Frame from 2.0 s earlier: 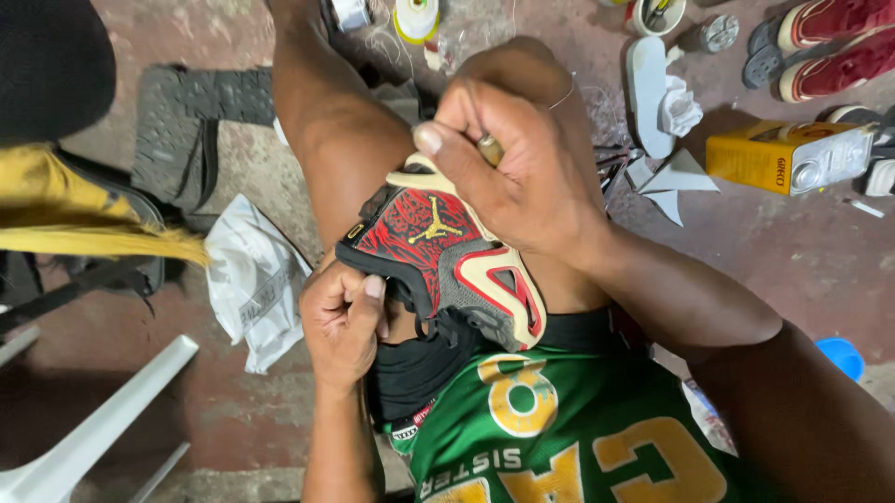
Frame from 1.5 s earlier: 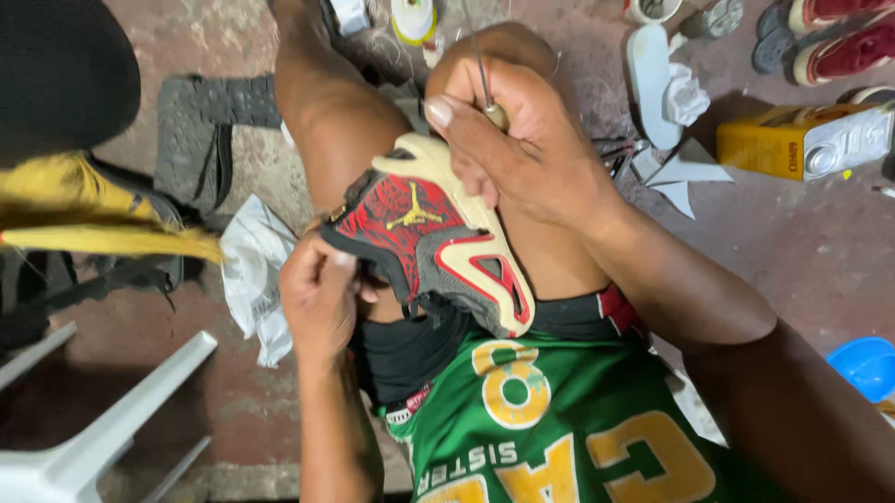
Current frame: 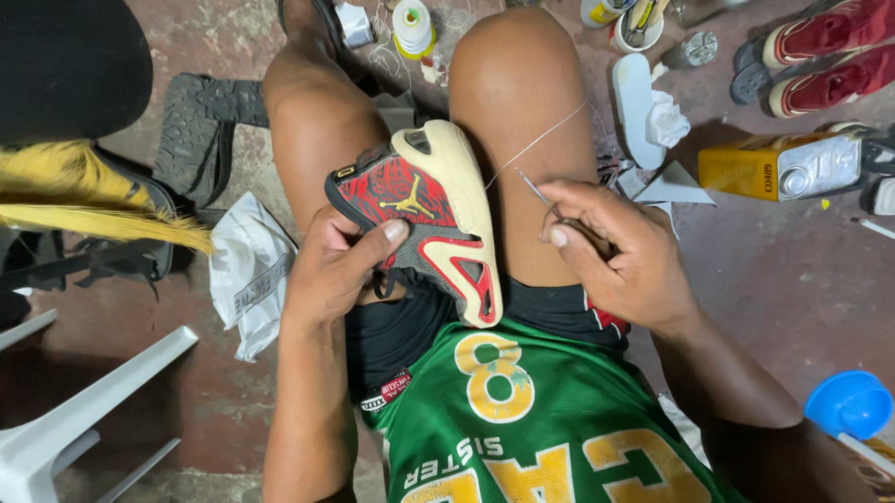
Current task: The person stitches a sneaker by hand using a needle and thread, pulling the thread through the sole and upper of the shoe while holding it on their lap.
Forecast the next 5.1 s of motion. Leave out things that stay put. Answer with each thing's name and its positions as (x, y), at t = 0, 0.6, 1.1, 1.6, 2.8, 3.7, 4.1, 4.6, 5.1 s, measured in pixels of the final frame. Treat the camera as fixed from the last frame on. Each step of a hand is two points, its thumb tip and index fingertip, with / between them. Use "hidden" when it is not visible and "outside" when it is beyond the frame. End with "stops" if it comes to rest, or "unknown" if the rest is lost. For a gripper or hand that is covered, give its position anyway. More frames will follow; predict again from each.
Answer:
red, black and cream sneaker: (422, 224) (421, 210) (420, 208) (417, 206) (407, 210) (422, 217) (410, 217) (430, 225) (425, 215)
wooden-handled stitching awl: (571, 224) (507, 207) (498, 200) (478, 189) (427, 170) (486, 175) (467, 178) (462, 181) (456, 174)
white thread: (534, 142) (534, 142) (534, 142) (534, 142) (534, 142) (376, 235) (379, 230) (350, 231) (320, 231)
left hand: (399, 228)/(412, 215) (408, 229)/(416, 211) (411, 230)/(418, 213) (413, 231)/(421, 217) (404, 220)/(418, 212) (338, 266)/(328, 260) (355, 230)/(367, 225) (386, 220)/(406, 223) (388, 219)/(421, 198)
right hand: (556, 232)/(548, 190) (510, 223)/(487, 185) (510, 222)/(482, 181) (515, 222)/(477, 180) (466, 193)/(448, 178) (509, 199)/(499, 172) (488, 200)/(482, 175) (487, 201)/(477, 174) (492, 199)/(485, 169)

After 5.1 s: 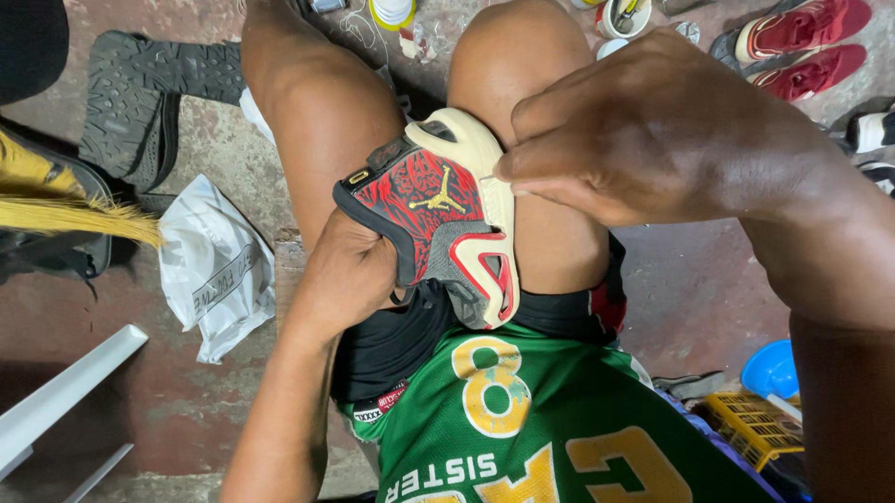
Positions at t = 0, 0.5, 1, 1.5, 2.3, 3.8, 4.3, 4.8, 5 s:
red, black and cream sneaker: (441, 217) (432, 214) (441, 219) (432, 221) (411, 173) (484, 223) (408, 177) (493, 205) (490, 206)
wooden-handled stitching awl: (492, 177) (498, 175) (504, 173) (510, 171) (524, 184) (629, 205) (518, 211) (709, 69) (631, 157)
white thread: (318, 236) (285, 236) (301, 259) (521, 159) (532, 148) (517, 204) (489, 239) (553, 110) (535, 124)
left hand: (400, 221)/(437, 198) (391, 229)/(417, 230) (402, 227)/(428, 211) (400, 240)/(423, 231) (513, 210)/(500, 178) (457, 221)/(460, 174) (524, 234)/(506, 94) (533, 234)/(499, 86) (533, 225)/(478, 81)
right hand: (532, 205)/(527, 173) (540, 212)/(522, 183) (495, 210)/(555, 183) (524, 187)/(588, 157) (543, 192)/(611, 174) (575, 223)/(574, 201) (505, 223)/(506, 188) (634, 87)/(620, 85) (637, 122)/(612, 112)

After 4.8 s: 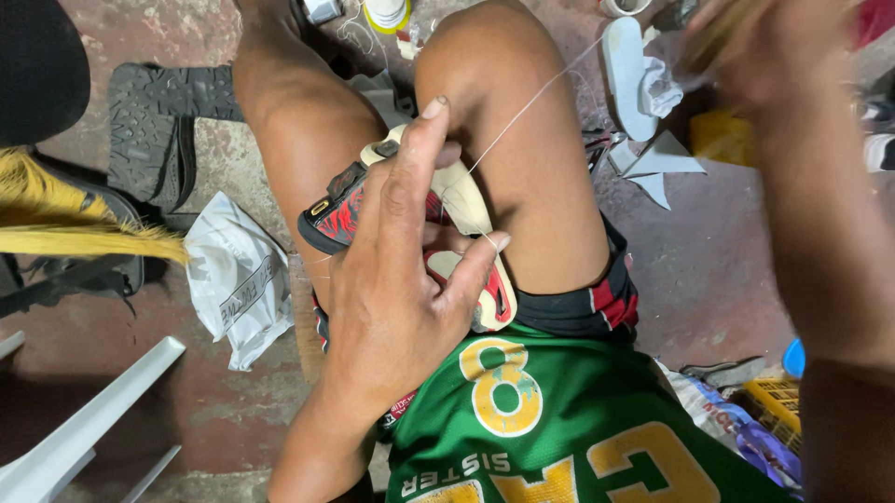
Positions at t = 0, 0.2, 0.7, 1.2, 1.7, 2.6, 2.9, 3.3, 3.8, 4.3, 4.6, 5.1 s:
red, black and cream sneaker: (447, 217) (444, 218) (440, 237) (398, 244) (389, 241) (410, 238) (415, 231) (421, 228) (417, 228) (409, 236) (377, 229) (398, 228)
wooden-handled stitching awl: (706, 35) (626, 140) (529, 207) (506, 196) (489, 196) (490, 196) (532, 210) (519, 205) (581, 196) (527, 161) (454, 182) (446, 141)
white thread: (531, 101) (513, 118) (505, 128) (495, 186) (293, 260) (541, 111) (480, 206) (495, 203) (515, 206) (530, 77) (490, 82) (494, 69)
left hand: (498, 241)/(426, 99) (494, 233)/(405, 96) (399, 241)/(342, 179) (381, 270)/(351, 277) (209, 285)/(218, 314) (352, 253)/(356, 261) (341, 251)/(339, 297) (348, 250)/(341, 296) (342, 253)/(337, 303) (362, 260)/(364, 236) (363, 244)/(362, 216) (367, 263)/(356, 283)
right hand: (623, 64)/(611, 63) (628, 102)/(604, 93) (520, 214)/(490, 152) (441, 246)/(447, 155) (431, 242)/(430, 160) (475, 247)/(466, 138) (508, 241)/(520, 210) (521, 229)/(534, 214) (558, 219)/(579, 209) (484, 159)/(488, 184) (392, 187)/(414, 194) (378, 148)/(406, 162)

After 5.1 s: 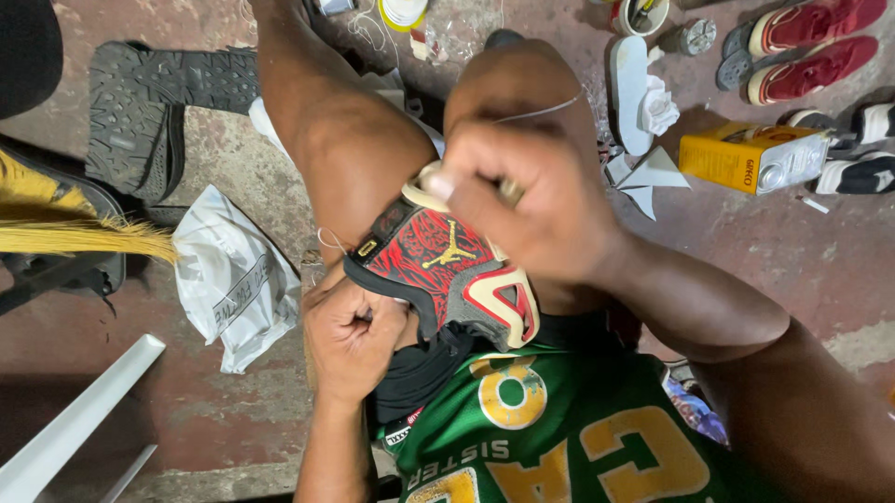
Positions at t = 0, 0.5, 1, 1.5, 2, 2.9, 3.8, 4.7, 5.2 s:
red, black and cream sneaker: (445, 265) (464, 270) (479, 277) (469, 286) (454, 280) (441, 273) (421, 272) (450, 292) (439, 302)
wooden-handled stitching awl: (509, 189) (657, 172) (691, 208) (630, 248) (539, 273) (511, 249) hidden (520, 240) (505, 243)
white thread: (543, 110) (545, 140) (561, 162) (561, 162) (561, 162) (561, 162) (561, 162) (397, 270) (317, 284)
left hand: (397, 292)/(385, 312) (275, 292)/(286, 280) (435, 296)/(423, 271) (432, 275)/(439, 250) (431, 284)/(436, 257) (443, 286)/(451, 267) (438, 281)/(448, 261) (382, 302)/(358, 280) (380, 285)/(398, 281)
right hand: (440, 191)/(464, 205) (680, 93)/(632, 99) (731, 172)/(707, 150) (629, 256)/(614, 221) (560, 284)/(537, 257) (552, 273)/(516, 241) (536, 251)/(516, 228) (569, 273)/(525, 240) (538, 273)/(525, 243)

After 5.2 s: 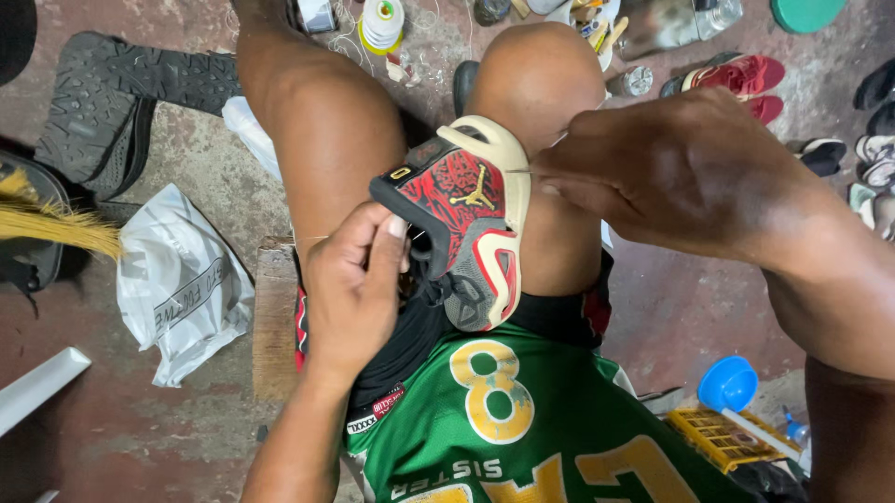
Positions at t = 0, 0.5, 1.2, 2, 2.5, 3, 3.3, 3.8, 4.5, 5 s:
red, black and cream sneaker: (466, 221) (460, 215) (470, 201) (462, 204) (453, 204) (463, 207) (500, 219) (521, 225) (519, 217) (519, 201)
wooden-handled stitching awl: (529, 170) (517, 161) (526, 153) (527, 147) (528, 143) (560, 158) (555, 160) (568, 143) (601, 184) (535, 188)
white thread: (319, 238) (313, 243) (314, 240) (316, 235) (505, 154) (519, 162) (520, 163) (530, 155) (508, 190) (504, 204)
left hand: (395, 226)/(411, 227) (411, 217)/(439, 208) (426, 215)/(459, 193) (426, 212)/(449, 208) (407, 235)/(422, 225) (371, 223)/(363, 215) (508, 191)/(496, 156) (532, 167)/(523, 150) (481, 176)/(479, 137) (542, 208)/(549, 67)
right hand: (559, 199)/(547, 170) (554, 168)/(582, 153) (552, 167)/(586, 151) (519, 181)/(580, 152) (566, 150)/(619, 126) (585, 164)/(643, 145) (581, 165)/(642, 149) (595, 157)/(588, 140) (553, 201)/(561, 183) (527, 200)/(535, 179)

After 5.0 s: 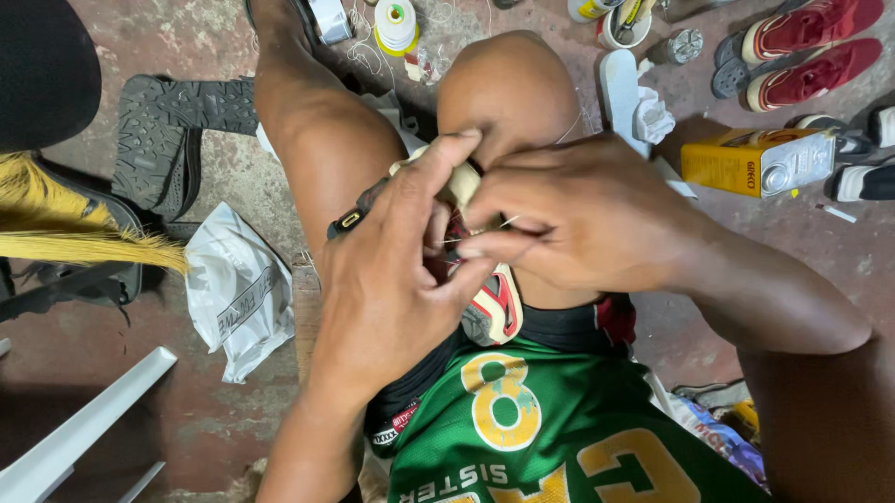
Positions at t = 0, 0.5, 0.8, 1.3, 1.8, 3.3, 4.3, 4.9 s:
red, black and cream sneaker: (461, 251) (449, 239) (449, 237) (426, 247) (412, 248) (420, 242) (417, 252) (422, 243)
wooden-handled stitching awl: (489, 228) (586, 147) (638, 105) (562, 180) (495, 199) (491, 202) (482, 213) (553, 203)
white thread: (475, 233) (515, 144) (520, 139) (512, 190) (479, 186) (533, 131) (527, 139) (515, 202)
left hand: (495, 250)/(464, 125) (489, 257)/(434, 116) (497, 243)/(420, 101) (336, 272)/(303, 212) (325, 270)/(306, 320) (349, 254)/(336, 297) (380, 262)/(378, 273) (368, 259)/(367, 285)

